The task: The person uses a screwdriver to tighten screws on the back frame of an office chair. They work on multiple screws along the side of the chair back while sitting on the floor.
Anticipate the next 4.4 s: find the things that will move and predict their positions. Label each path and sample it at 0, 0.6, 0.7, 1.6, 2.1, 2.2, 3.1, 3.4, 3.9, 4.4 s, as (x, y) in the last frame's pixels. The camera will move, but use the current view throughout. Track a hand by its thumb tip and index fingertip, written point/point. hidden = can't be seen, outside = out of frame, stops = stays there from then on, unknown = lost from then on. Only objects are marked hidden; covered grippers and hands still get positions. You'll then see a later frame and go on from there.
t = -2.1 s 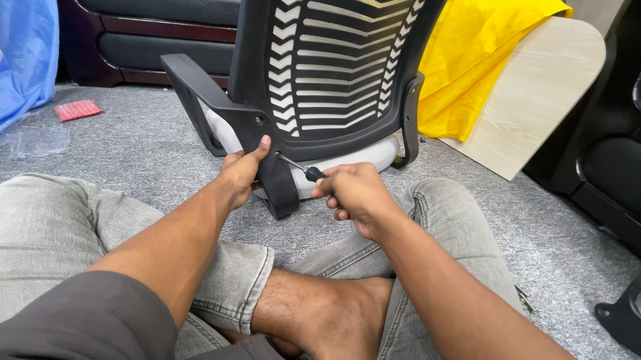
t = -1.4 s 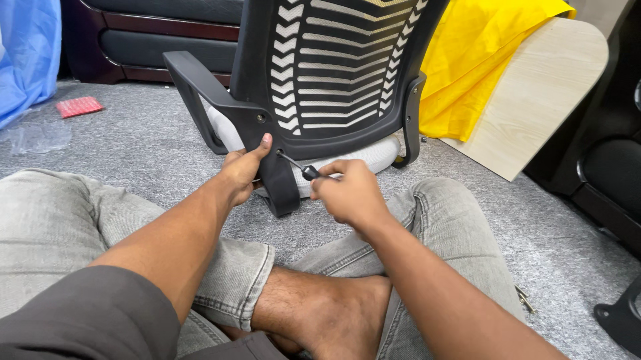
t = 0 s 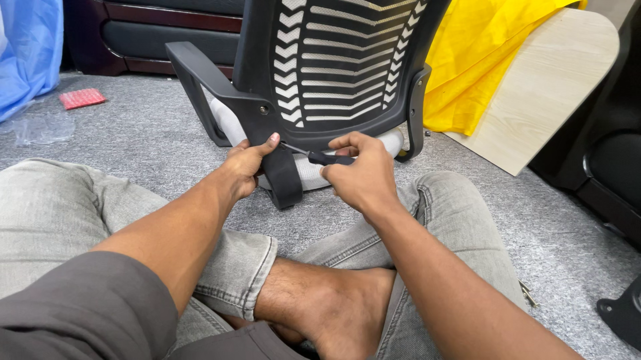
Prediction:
left hand: (278, 137)/(269, 142) (276, 138)/(267, 143) (276, 137)/(266, 143) (283, 150)/(262, 143) (282, 151)/(262, 145) (283, 151)/(260, 145) (271, 127)/(269, 145) (278, 127)/(260, 139) (290, 118)/(296, 97) (298, 141)/(293, 110)
right hand: (329, 173)/(333, 152) (317, 179)/(318, 161) (322, 163)/(326, 148) (322, 152)/(339, 150) (322, 165)/(328, 139) (322, 169)/(328, 147) (321, 166)/(328, 142) (315, 174)/(308, 162) (318, 172)/(314, 167) (319, 174)/(314, 166)

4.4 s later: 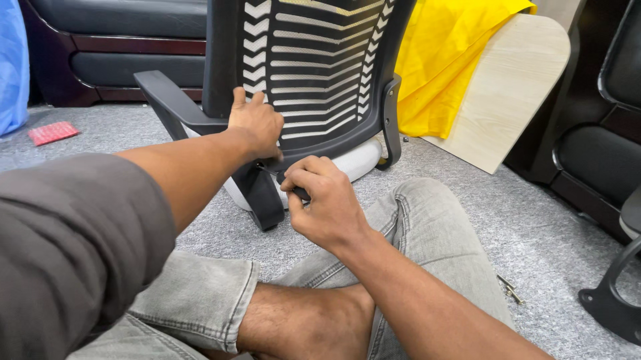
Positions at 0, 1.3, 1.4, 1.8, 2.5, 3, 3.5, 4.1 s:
black-handled screwdriver: (285, 180) (296, 176) (298, 181) (300, 182) (299, 180) stops
left hand: (276, 159)/(269, 130) (266, 160)/(220, 101) (268, 161)/(221, 103) (271, 159)/(232, 113) (249, 196)/(256, 146) (222, 178)/(246, 155) (225, 184)/(249, 156) (218, 173)/(250, 157)
right hand: (295, 194)/(289, 187) (299, 186)/(307, 165) (299, 190)/(308, 170) (305, 189)/(314, 181) (305, 188)/(312, 176) (303, 186)/(313, 178) (306, 186)/(312, 177) (300, 188)/(307, 180)

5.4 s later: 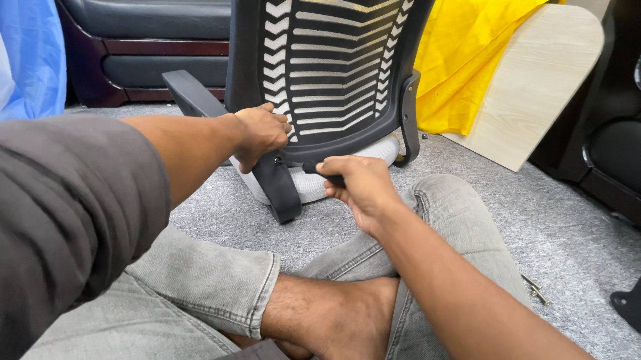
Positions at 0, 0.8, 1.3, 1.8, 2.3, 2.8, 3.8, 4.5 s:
left hand: (239, 170)/(264, 151) (238, 170)/(263, 151) (239, 165)/(260, 148) (237, 166)/(261, 150) (239, 168)/(260, 149) (240, 168)/(260, 149) (240, 170)/(267, 151) (255, 196)/(269, 137)
right hand: (325, 166)/(323, 168) (331, 200)/(318, 173) (308, 178)/(313, 184) (316, 186)/(319, 170) (316, 188)/(316, 167) (315, 181)/(311, 166) (330, 184)/(311, 178) (332, 176)/(333, 161)

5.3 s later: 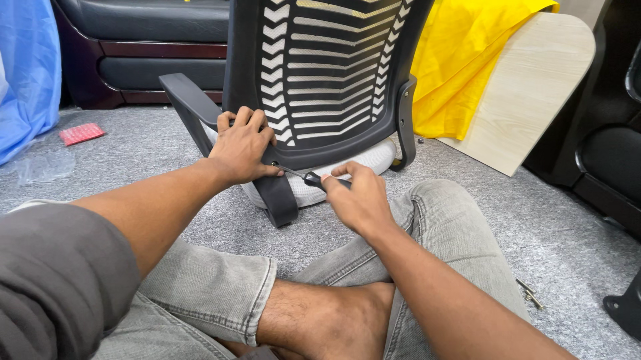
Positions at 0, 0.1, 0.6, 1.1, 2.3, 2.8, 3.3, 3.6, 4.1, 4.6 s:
black-handled screwdriver: (312, 179) (313, 181) (308, 179) (303, 178) (309, 184) (309, 151) (286, 157) (288, 158) (289, 158) (309, 162)
left hand: (282, 178)/(270, 145) (282, 179)/(270, 144) (272, 195)/(267, 147) (268, 188)/(268, 132) (265, 155)/(242, 121) (265, 153)/(244, 122) (263, 150)/(245, 125) (263, 148)/(244, 125) (263, 149)/(244, 125) (261, 152)/(236, 113)
right hand: (327, 180)/(335, 178) (326, 186)/(328, 195) (315, 190)/(320, 174) (320, 199)/(312, 176) (324, 197)/(323, 188) (317, 168)/(320, 149) (300, 177)/(293, 157) (299, 178)/(294, 153) (297, 171)/(299, 158) (321, 181)/(319, 157)

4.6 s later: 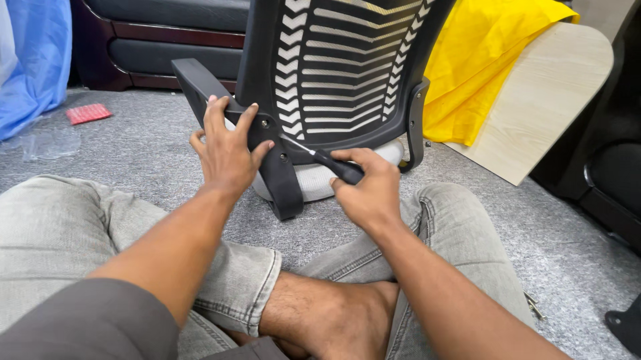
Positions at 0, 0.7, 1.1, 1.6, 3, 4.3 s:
black-handled screwdriver: (324, 158) (351, 157) (369, 152) (402, 154) (399, 164) (386, 166)
black mesh-back office chair: (324, 98) (330, 100) (327, 98) (311, 91) (247, 84) (252, 93)
left hand: (275, 146)/(253, 105) (309, 180)/(244, 131) (304, 180)/(237, 131) (264, 177)/(197, 125) (187, 151)/(105, 125) (348, 192)/(335, 147)
right hand: (335, 179)/(335, 154) (360, 165)/(365, 162) (379, 159)/(373, 158) (398, 159)/(402, 159) (401, 168)/(392, 168) (396, 175)/(382, 175)

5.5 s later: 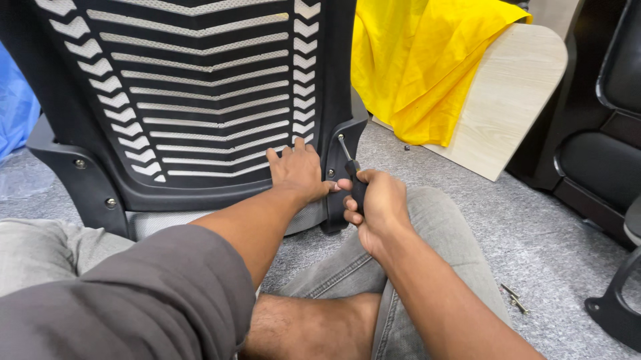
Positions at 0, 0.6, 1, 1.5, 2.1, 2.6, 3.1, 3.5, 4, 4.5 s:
black-handled screwdriver: (353, 170) (358, 157) (357, 166) (354, 164) (362, 157) (355, 153) (357, 157) (359, 157) (351, 154) (359, 166)
left hand: (338, 191)/(306, 158) (339, 190)/(305, 159) (340, 194)/(306, 132) (334, 194)/(306, 141) (336, 190)/(304, 138) (334, 191)/(299, 137) (335, 189)/(301, 134) stops
right hand: (365, 174)/(357, 175) (367, 153)/(357, 158) (370, 165)/(359, 168) (366, 162)/(357, 164) (371, 154)/(369, 160) (362, 153)/(363, 160) (369, 156)/(365, 159) (371, 154)/(368, 158) (349, 174)/(366, 166) (358, 163)/(352, 166)

